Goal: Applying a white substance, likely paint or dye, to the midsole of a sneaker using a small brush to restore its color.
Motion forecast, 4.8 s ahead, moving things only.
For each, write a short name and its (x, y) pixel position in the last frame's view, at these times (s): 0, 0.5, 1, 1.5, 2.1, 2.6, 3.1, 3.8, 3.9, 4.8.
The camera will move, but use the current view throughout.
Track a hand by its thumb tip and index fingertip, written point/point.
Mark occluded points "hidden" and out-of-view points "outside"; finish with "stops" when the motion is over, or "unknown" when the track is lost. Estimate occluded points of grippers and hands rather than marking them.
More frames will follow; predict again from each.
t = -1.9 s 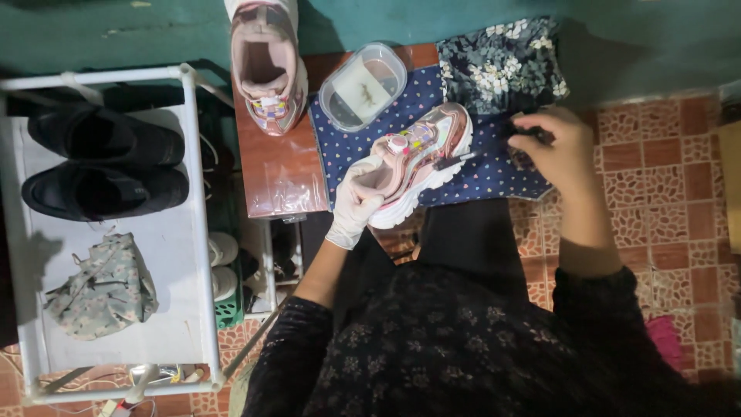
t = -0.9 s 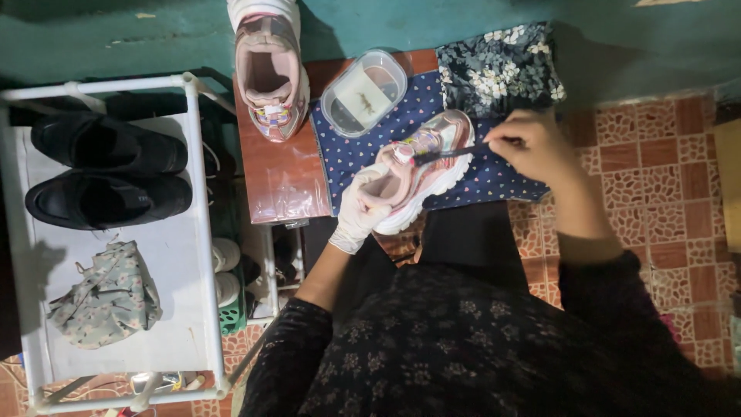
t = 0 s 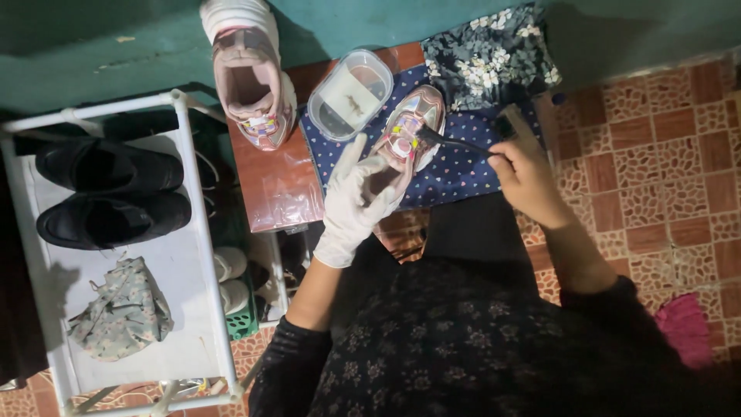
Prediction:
pink and white sneaker: (401, 145) (405, 145) (403, 148) (419, 153) (422, 153) (400, 144) (388, 156) (385, 158) (384, 158) (408, 159)
small black long-handled brush: (465, 146) (462, 146) (452, 139) (461, 143) (475, 120) (476, 158) (464, 184) (429, 183) (429, 188) (489, 142)
left hand: (395, 185)/(382, 165) (390, 170)/(392, 155) (381, 176)/(375, 175) (410, 174)/(402, 165) (400, 182)/(404, 153) (398, 180)/(384, 159) (368, 162)/(392, 153) (402, 227)/(361, 157) (403, 228)/(364, 157) (394, 207)/(384, 200)
right hand: (490, 156)/(489, 150) (484, 156)/(484, 148) (474, 147)/(473, 137) (490, 147)/(485, 135) (499, 119)/(494, 111) (514, 168)/(505, 155) (479, 186)/(486, 174) (435, 181)/(439, 178) (435, 183)/(438, 180) (528, 134)/(544, 145)

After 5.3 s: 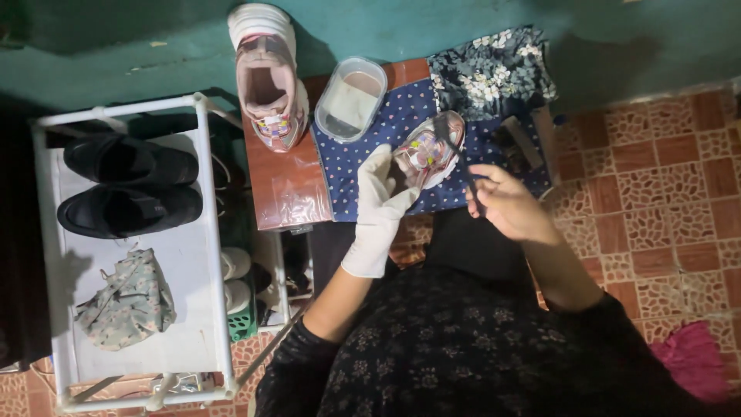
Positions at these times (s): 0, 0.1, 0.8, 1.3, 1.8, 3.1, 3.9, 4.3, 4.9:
small black long-handled brush: (462, 164) (453, 167) (450, 172) (444, 176) (438, 186) (447, 186) (433, 182) (460, 134) (443, 139)
left hand: (423, 192)/(388, 149) (422, 185)/(378, 148) (415, 165)/(382, 137) (404, 172)/(372, 139) (416, 199)/(379, 144) (418, 197)/(380, 137) (417, 200)/(379, 140) (417, 201)/(376, 136) (419, 205)/(377, 140)
right hand: (477, 193)/(471, 170) (479, 190)/(467, 171) (471, 187)/(467, 174) (467, 192)/(460, 179) (462, 205)/(451, 193) (465, 215)/(455, 198) (457, 199)/(447, 183) (479, 138)/(474, 130) (452, 132)/(463, 121)

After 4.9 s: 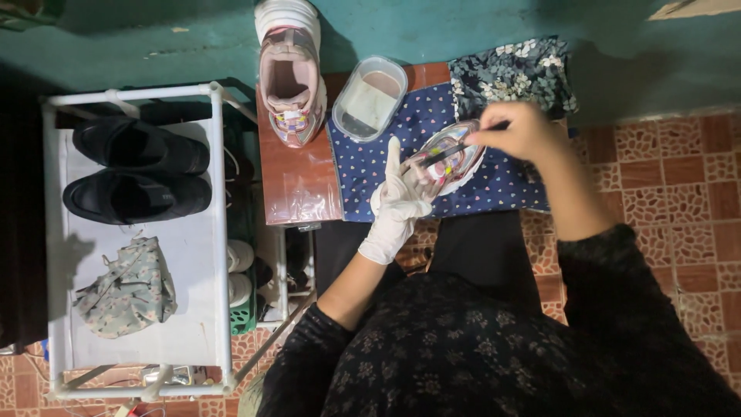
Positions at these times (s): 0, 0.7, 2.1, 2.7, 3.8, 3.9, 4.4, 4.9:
pink and white sneaker: (440, 161) (442, 160) (443, 158) (446, 162) (459, 174) (457, 173) (460, 174) (449, 172)
small black long-handled brush: (461, 145) (473, 137) (489, 147) (494, 156) (482, 183) (487, 182) (482, 177) (468, 180)
left hand: (434, 210)/(394, 141) (438, 209)/(397, 136) (438, 205)/(399, 135) (436, 202)/(402, 135) (446, 217)/(412, 136) (438, 208)/(407, 139) (449, 218)/(416, 141) (442, 211)/(407, 141)
right hand: (471, 138)/(482, 128) (483, 133)/(499, 121) (498, 146)/(521, 140) (498, 156)/(524, 154) (490, 181)/(506, 178) (494, 180)/(508, 179) (493, 175)/(506, 172) (479, 174)/(495, 167)

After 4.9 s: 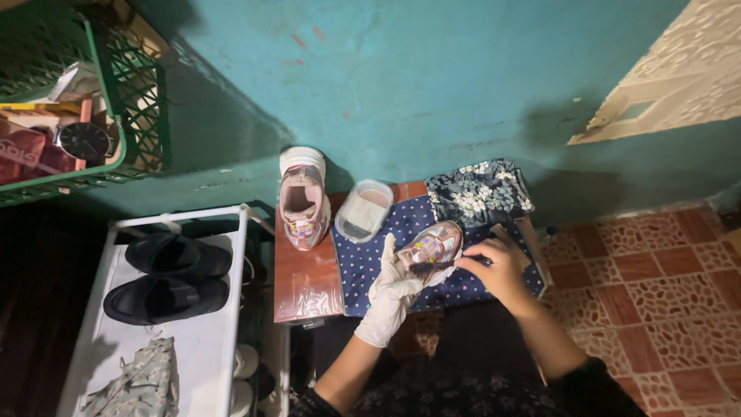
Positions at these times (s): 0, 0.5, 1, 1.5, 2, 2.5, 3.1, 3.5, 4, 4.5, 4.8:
small black long-handled brush: (447, 264) (451, 253) (454, 244) (459, 241) (456, 254) (450, 258) (452, 257) (460, 246) (459, 244) (451, 260) (453, 261)
right hand: (455, 258)/(468, 252) (464, 249)/(475, 242) (461, 244)/(472, 242) (465, 241)/(476, 242) (463, 249)/(475, 249) (461, 248)/(470, 246) (462, 255)/(466, 249) (466, 251)/(474, 246) (463, 249)/(470, 245) (459, 260)/(465, 256) (461, 262)/(468, 257)

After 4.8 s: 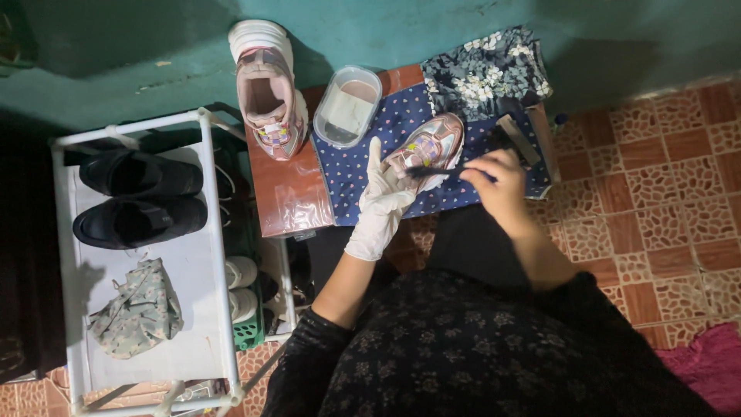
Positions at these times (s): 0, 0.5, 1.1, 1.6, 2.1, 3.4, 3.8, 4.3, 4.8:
pink and white sneaker: (421, 156) (424, 160) (426, 169) (428, 172) (427, 169) (415, 157) (420, 161) (425, 157) (422, 155)
small black long-handled brush: (449, 171) (451, 174) (454, 166) (459, 169) (454, 176) (432, 185) (440, 181) (447, 168) (435, 158)
left hand: (419, 201)/(376, 135) (420, 201)/(379, 139) (417, 224)/(373, 150) (415, 240)/(369, 159) (408, 233)/(371, 155) (387, 214)/(353, 149) (394, 221)/(361, 149) (399, 213)/(364, 145) (401, 203)/(364, 143)
right hand: (458, 171)/(467, 165) (462, 169)/(470, 165) (465, 181)/(463, 168) (472, 181)/(471, 168) (472, 187)/(466, 175) (450, 199)/(445, 182) (454, 197)/(450, 180) (460, 189)/(456, 171) (448, 177)/(444, 161)

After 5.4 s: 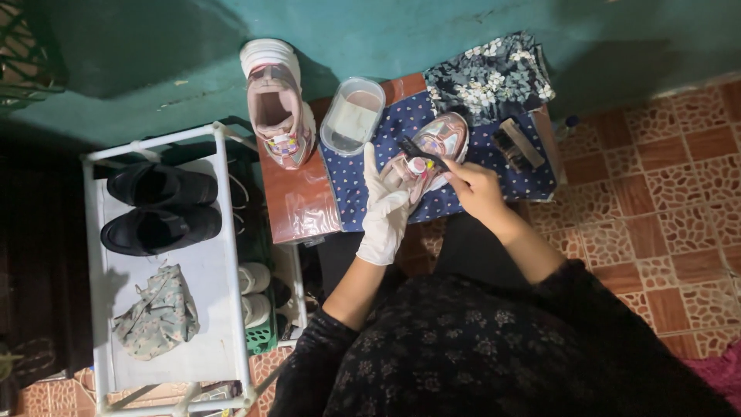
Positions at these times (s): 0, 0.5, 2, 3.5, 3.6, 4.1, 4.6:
small black long-handled brush: (434, 158) (437, 157) (435, 160) (429, 155) (441, 164) (453, 181) (456, 163)
left hand: (406, 198)/(368, 146) (410, 194)/(370, 144) (416, 187)/(377, 139) (420, 187)/(382, 140) (420, 186)/(381, 142) (407, 188)/(372, 144) (415, 190)/(377, 143)
right hand: (445, 175)/(442, 160) (446, 174)/(444, 160) (448, 178)/(444, 163) (442, 172)/(439, 157) (450, 181)/(447, 165) (462, 200)/(461, 184) (467, 183)/(465, 166)

